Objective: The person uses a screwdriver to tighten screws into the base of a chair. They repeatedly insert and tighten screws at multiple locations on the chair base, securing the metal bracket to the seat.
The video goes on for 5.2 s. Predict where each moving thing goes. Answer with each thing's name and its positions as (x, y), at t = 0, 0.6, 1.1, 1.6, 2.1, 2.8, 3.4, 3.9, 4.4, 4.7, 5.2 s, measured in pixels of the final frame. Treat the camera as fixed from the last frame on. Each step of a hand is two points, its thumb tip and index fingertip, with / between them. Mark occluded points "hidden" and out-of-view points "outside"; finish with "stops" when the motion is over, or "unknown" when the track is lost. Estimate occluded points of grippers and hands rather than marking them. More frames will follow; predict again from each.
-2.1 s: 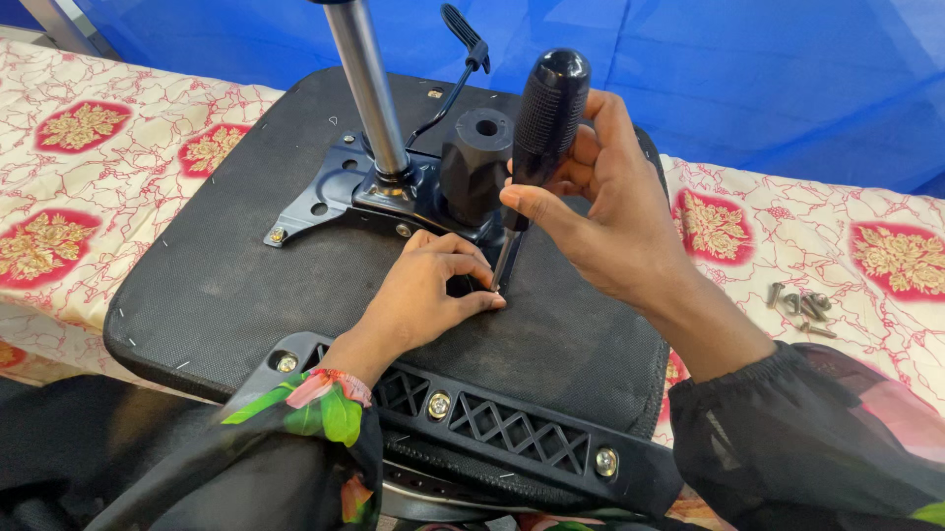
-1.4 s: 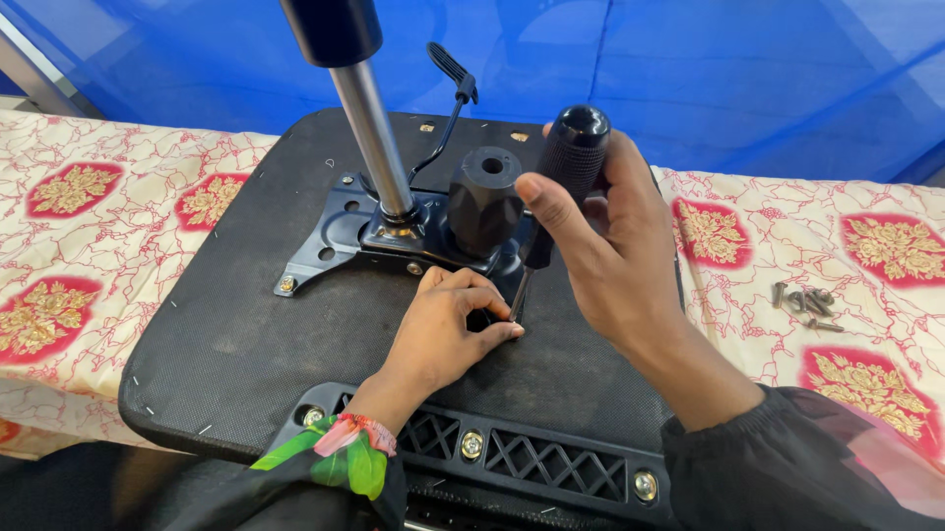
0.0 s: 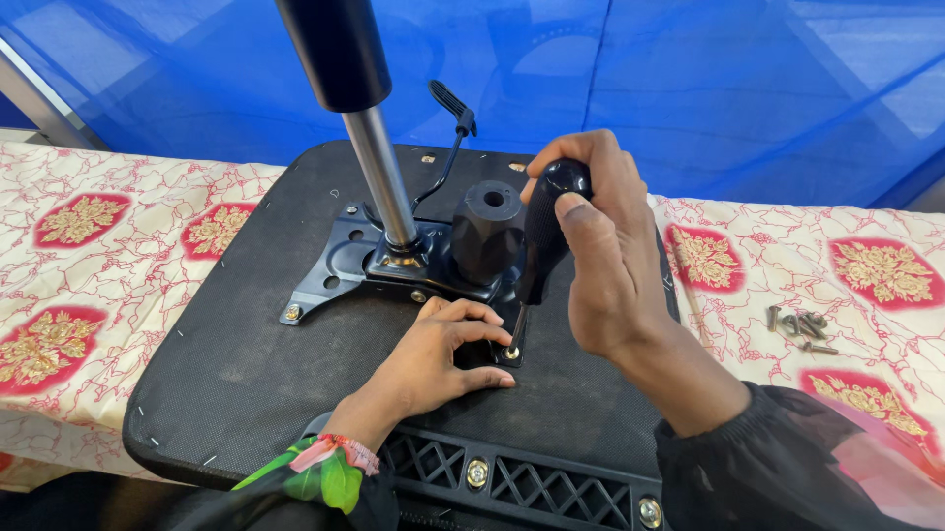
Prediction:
black-handled screwdriver: (542, 248) (534, 246) (532, 239) (544, 240) (521, 240) (512, 264) (528, 250) (522, 260) (531, 251) (540, 253) (521, 253)
left hand: (507, 389)/(505, 346) (506, 386)/(505, 345) (508, 388)/(505, 346) (506, 388)/(505, 345) (507, 386)/(504, 345) (507, 388)/(506, 345) (508, 387)/(507, 346) (506, 381)/(504, 348) (513, 364)/(508, 346) stops
right hand: (564, 203)/(545, 178) (530, 165)/(503, 166) (554, 157)/(514, 162) (573, 185)/(526, 144) (536, 167)/(498, 135) (473, 222)/(477, 180) (504, 182)/(498, 148) (498, 203)/(493, 168) (495, 195)/(509, 169) (548, 191)/(517, 177) (529, 188)/(491, 174)

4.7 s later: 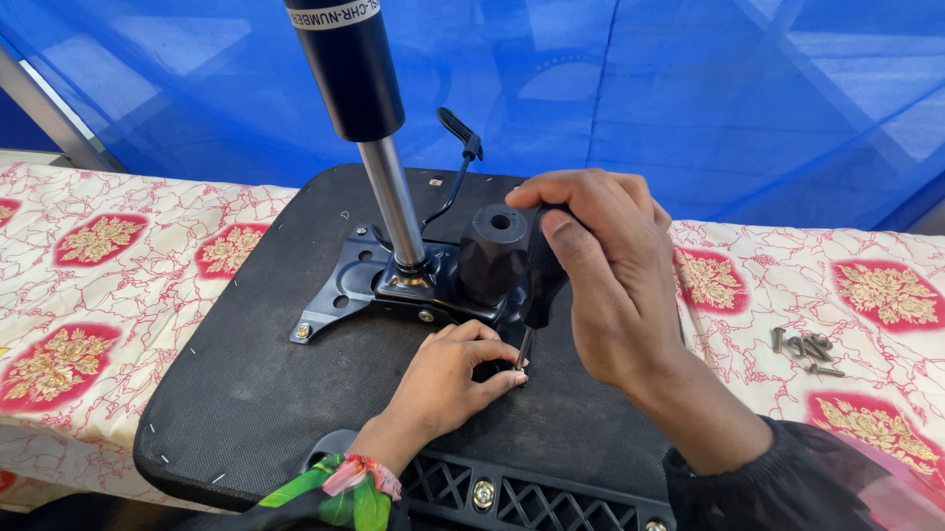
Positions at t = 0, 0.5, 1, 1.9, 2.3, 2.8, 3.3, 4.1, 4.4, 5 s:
right hand: (552, 217)/(522, 203) (535, 215)/(498, 201) (556, 217)/(520, 183) (546, 211)/(535, 172) (534, 215)/(530, 190) (527, 211)/(520, 177) (515, 204)/(520, 177) (539, 214)/(515, 173) (510, 217)/(513, 193) (508, 225)/(514, 202)

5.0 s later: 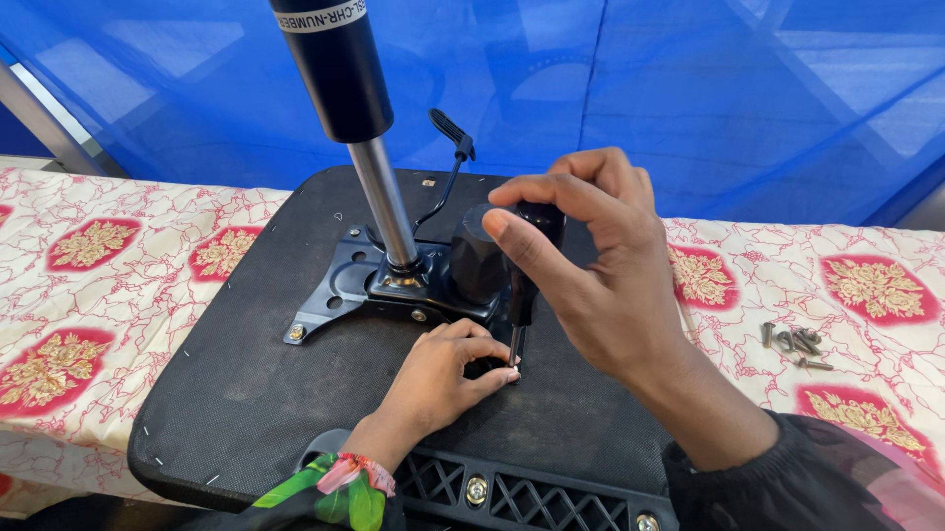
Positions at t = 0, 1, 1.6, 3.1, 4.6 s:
right hand: (496, 225)/(503, 202) (498, 219)/(503, 190) (536, 214)/(505, 195) (545, 213)/(509, 207) (503, 233)/(499, 183)

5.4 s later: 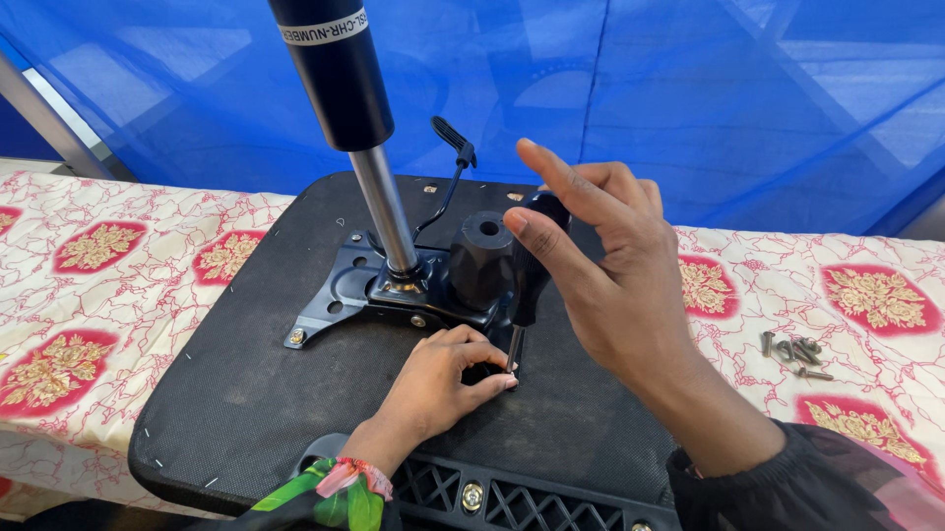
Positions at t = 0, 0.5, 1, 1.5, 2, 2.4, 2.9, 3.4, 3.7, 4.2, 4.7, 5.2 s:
black-handled screwdriver: (532, 274) (533, 281) (523, 279) (524, 293) (536, 294) (534, 295) (540, 294) (540, 293) (539, 294) (532, 299) (531, 300) (510, 297)
right hand: (507, 222)/(522, 153) (534, 218)/(513, 208) (528, 218)/(498, 193) (496, 235)/(500, 210) (523, 231)/(524, 206) (521, 236)/(526, 210) (529, 234)/(531, 214) (532, 232)/(533, 211) (528, 234)/(533, 213) (517, 243)/(523, 219) (513, 244)/(519, 220) (505, 256)/(494, 212)

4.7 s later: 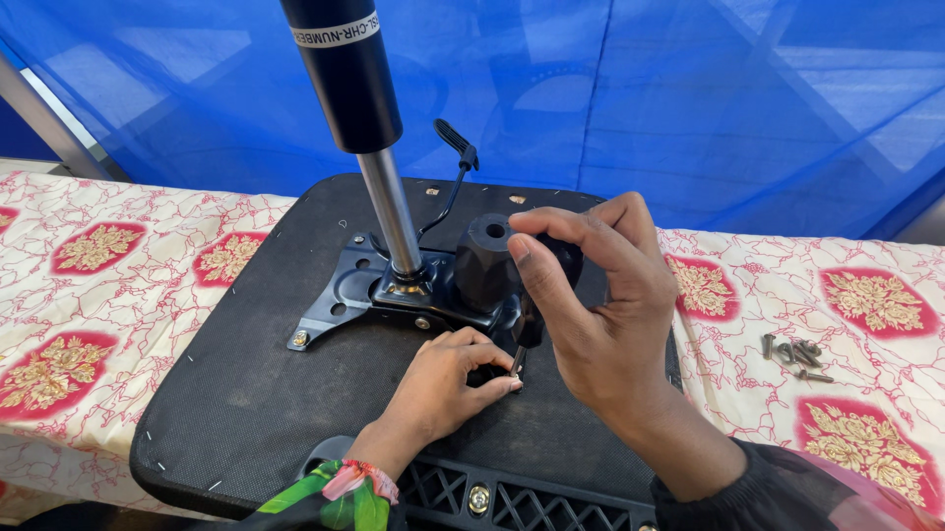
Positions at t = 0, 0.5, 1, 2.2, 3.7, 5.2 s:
black-handled screwdriver: (534, 301) (513, 299) (520, 302) (523, 285) (510, 280) (507, 291)
right hand: (516, 246)/(522, 221) (509, 257)/(497, 213) (474, 250)/(507, 283) (512, 224)/(504, 265) (511, 192)/(488, 236) (476, 230)/(483, 282)

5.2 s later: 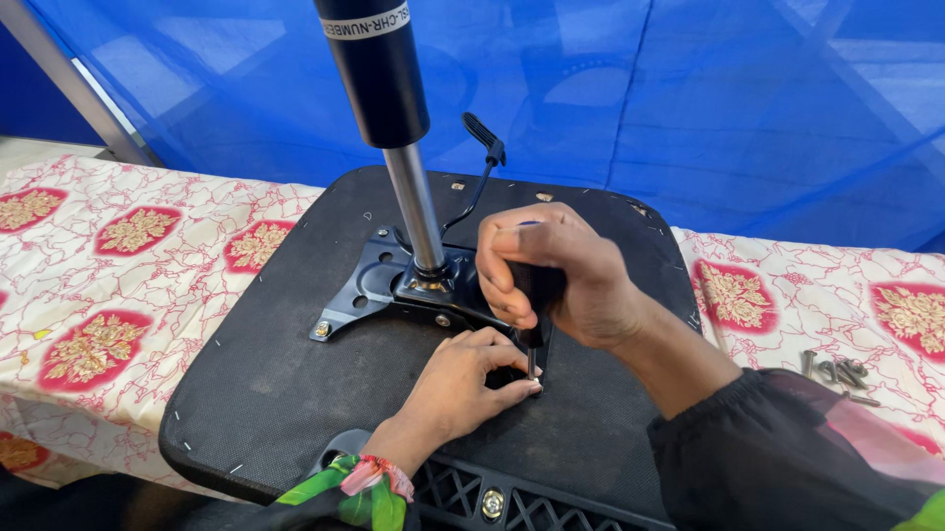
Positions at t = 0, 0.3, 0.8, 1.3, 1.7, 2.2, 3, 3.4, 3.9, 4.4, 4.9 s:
black-handled screwdriver: (534, 296) (522, 286) (546, 288) (549, 284) (573, 292) (555, 292) (550, 288) (550, 304) (532, 309) (531, 304) (539, 291)
right hand: (506, 232)/(510, 286) (502, 197)/(495, 224) (531, 217)/(532, 264) (551, 198)/(541, 215) (563, 225)/(567, 253) (564, 213)/(540, 228) (548, 189)/(536, 223) (559, 197)/(535, 252) (514, 246)/(528, 257) (514, 229)/(508, 234) (502, 248)/(535, 217)

